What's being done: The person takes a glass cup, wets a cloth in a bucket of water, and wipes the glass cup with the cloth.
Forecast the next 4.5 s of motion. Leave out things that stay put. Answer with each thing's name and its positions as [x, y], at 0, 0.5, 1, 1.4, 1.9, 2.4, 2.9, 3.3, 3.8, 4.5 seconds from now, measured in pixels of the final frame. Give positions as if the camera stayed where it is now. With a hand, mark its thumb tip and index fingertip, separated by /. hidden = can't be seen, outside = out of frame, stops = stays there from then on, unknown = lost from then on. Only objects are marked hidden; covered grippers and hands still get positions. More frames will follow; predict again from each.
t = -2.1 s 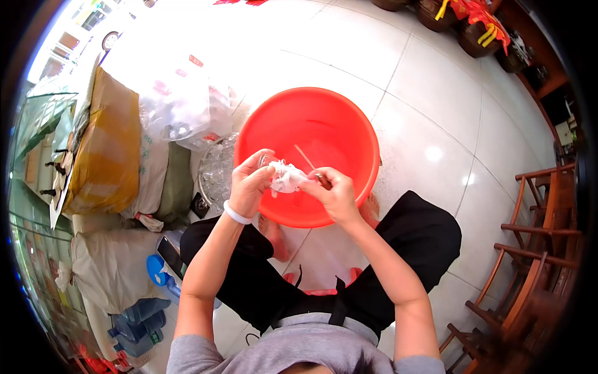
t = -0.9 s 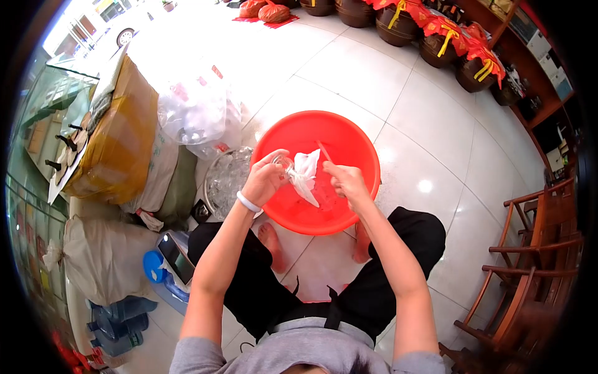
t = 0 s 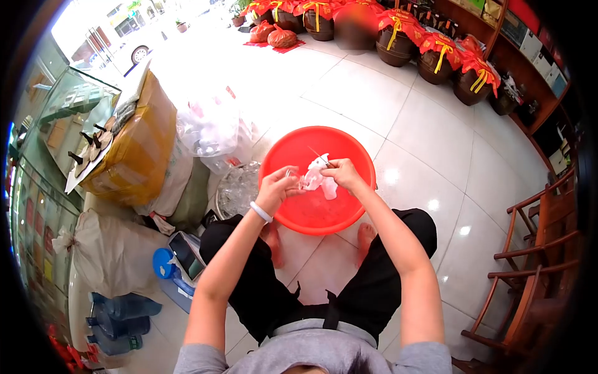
small clear glass cup: [296, 180] [307, 158] [303, 144] [293, 138] [297, 142] [301, 144] [297, 144] [299, 146] [300, 152] [305, 156]
white cloth: [320, 178] [328, 165] [322, 155] [317, 162] [317, 158] [316, 152] [319, 156] [320, 164] [320, 167] [325, 166]
thin metal pick with dark handle: [324, 161] [338, 148] [326, 153] [327, 153] [324, 153] [325, 152] [324, 148] [324, 152] [333, 154] [330, 162]
left hand: [294, 178]/[298, 171] [304, 155]/[310, 148] [297, 135]/[311, 139] [286, 131]/[296, 130] [289, 133]/[300, 133] [293, 134]/[303, 136] [289, 135]/[300, 137] [293, 136]/[306, 138] [296, 142]/[305, 146] [299, 145]/[310, 148]
right hand: [321, 172]/[319, 170] [337, 160]/[335, 158] [333, 160]/[330, 157] [327, 159]/[329, 154] [332, 157]/[331, 155] [331, 158]/[330, 155] [332, 155]/[331, 152] [334, 157]/[334, 154] [341, 161]/[346, 159] [334, 168]/[338, 166]

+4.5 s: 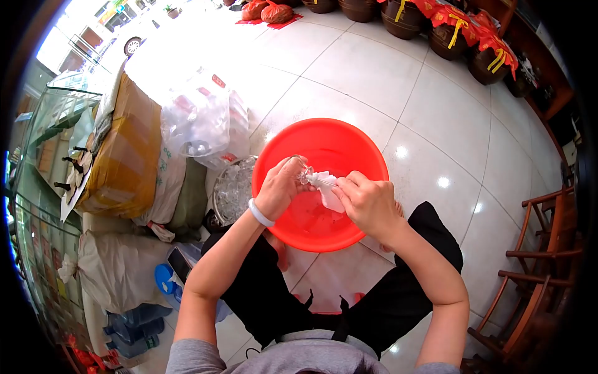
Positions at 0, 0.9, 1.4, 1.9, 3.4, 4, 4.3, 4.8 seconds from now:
small clear glass cup: [300, 173] [303, 174] [304, 182] [301, 182] [307, 189] stops
white cloth: [326, 189] [313, 210] [326, 206] [316, 206] [323, 207] [318, 210] [324, 219] [320, 215]
thin metal pick with dark handle: [333, 184] [326, 196] [334, 195] [327, 199] [333, 200] [332, 201] [332, 198] [335, 203]
left hand: [292, 159]/[306, 161] [307, 186]/[308, 158] [304, 195]/[308, 167] [304, 195]/[311, 167] [305, 191]/[312, 162] [297, 196]/[313, 175] [301, 209]/[313, 174] [296, 209]/[311, 175]
right hand: [337, 193]/[342, 188] [332, 188]/[322, 201] [331, 200]/[330, 197] [328, 201]/[326, 209] [327, 204]/[329, 202] [330, 204]/[330, 202] stops

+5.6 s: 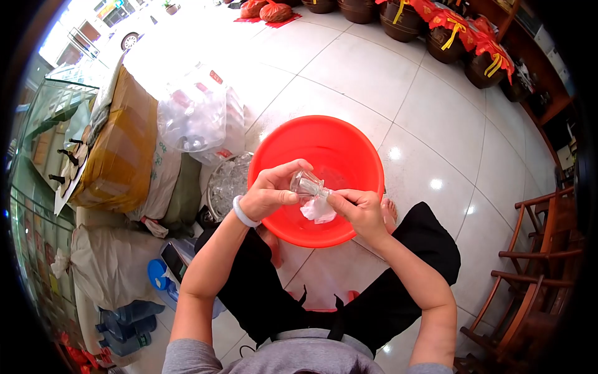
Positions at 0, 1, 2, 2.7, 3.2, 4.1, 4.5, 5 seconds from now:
white cloth: [318, 207] [311, 216] [336, 210] [315, 210] [314, 212] [306, 214] [312, 208] [312, 206]
thin metal pick with dark handle: [330, 194] [331, 208] [342, 197] [331, 202] [330, 201] [329, 213] [329, 207] [329, 202]
left hand: [296, 198]/[312, 168] [298, 198]/[313, 168] [303, 201]/[317, 173] [302, 206]/[312, 181] [302, 202]/[313, 171] [302, 195]/[313, 169] stops
right hand: [329, 201]/[327, 198] [328, 200]/[326, 213] [339, 203]/[336, 197] [329, 204]/[323, 205] [329, 202]/[324, 209] [325, 204]/[317, 209] [327, 201]/[319, 205] [327, 201]/[322, 203]

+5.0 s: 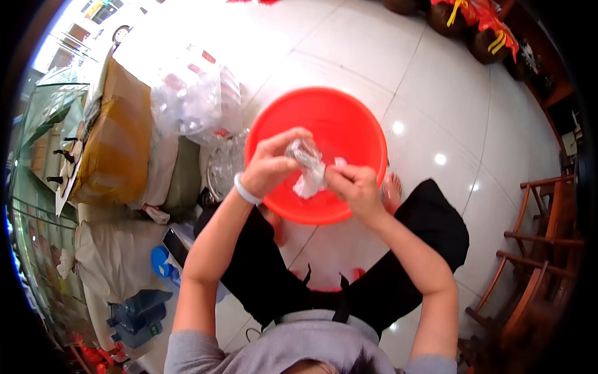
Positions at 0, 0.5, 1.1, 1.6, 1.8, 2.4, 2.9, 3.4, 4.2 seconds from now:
small clear glass cup: [303, 154] [316, 144] [318, 142] [313, 151] [313, 150] [308, 153] [307, 154] [303, 165] [308, 155]
white cloth: [310, 180] [329, 172] [319, 173] [323, 178] [315, 183] [313, 190] [311, 191] [326, 169] [326, 185]
thin metal pick with dark handle: [328, 176] [334, 158] [338, 169] [334, 167] [334, 174] [330, 171] [331, 179] [334, 176] [335, 167]
left hand: [295, 166]/[309, 136] [313, 142]/[322, 128] [313, 147]/[319, 125] [307, 159]/[315, 134] [308, 158]/[316, 130] [303, 160]/[313, 136] [302, 159]/[310, 137] [298, 148]/[312, 156] [306, 174]/[314, 138]
right hand: [326, 174]/[321, 177] [331, 160]/[328, 164] [334, 162]/[328, 171] [330, 172]/[327, 170] [332, 169]/[326, 174] [327, 172]/[322, 175] [328, 171]/[322, 178] [330, 180]/[333, 173] [331, 169]/[327, 175]

